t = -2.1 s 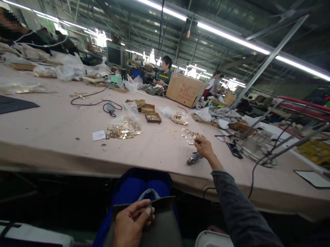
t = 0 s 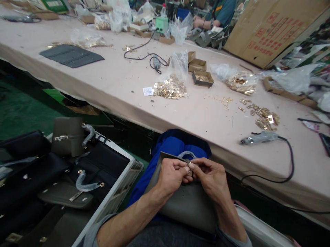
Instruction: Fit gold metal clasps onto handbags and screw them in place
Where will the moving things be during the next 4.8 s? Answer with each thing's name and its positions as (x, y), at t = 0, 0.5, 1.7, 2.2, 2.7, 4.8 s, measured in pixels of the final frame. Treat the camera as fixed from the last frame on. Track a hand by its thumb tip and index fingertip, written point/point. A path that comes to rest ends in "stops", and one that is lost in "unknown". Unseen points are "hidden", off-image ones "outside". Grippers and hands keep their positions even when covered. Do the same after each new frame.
olive green handbag: (186, 196) (186, 199) (187, 202) (186, 203) (192, 199) (185, 188)
gold metal clasp plate: (189, 167) (192, 168) (191, 172) (190, 171) (195, 161) (189, 150)
left hand: (192, 168)/(193, 169) (193, 166)/(191, 171) (193, 167)/(187, 171) (192, 168)/(189, 170) (194, 164)/(201, 161) (192, 152)/(191, 154)
right hand: (191, 165)/(191, 165) (190, 172)/(190, 181) (190, 177)/(193, 175) (195, 180)/(186, 174) (197, 155)/(196, 161) unknown

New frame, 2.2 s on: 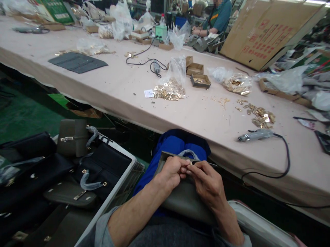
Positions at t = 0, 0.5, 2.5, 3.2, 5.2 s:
olive green handbag: (186, 194) (191, 190) (186, 182) (193, 172) hidden
gold metal clasp plate: (190, 165) (194, 155) (188, 147) (193, 147) hidden
left hand: (192, 163)/(188, 164) (193, 158)/(200, 155) (191, 149)/(190, 151) (196, 148)/(192, 153) unknown
right hand: (194, 173)/(186, 168) (195, 150)/(195, 156) unknown

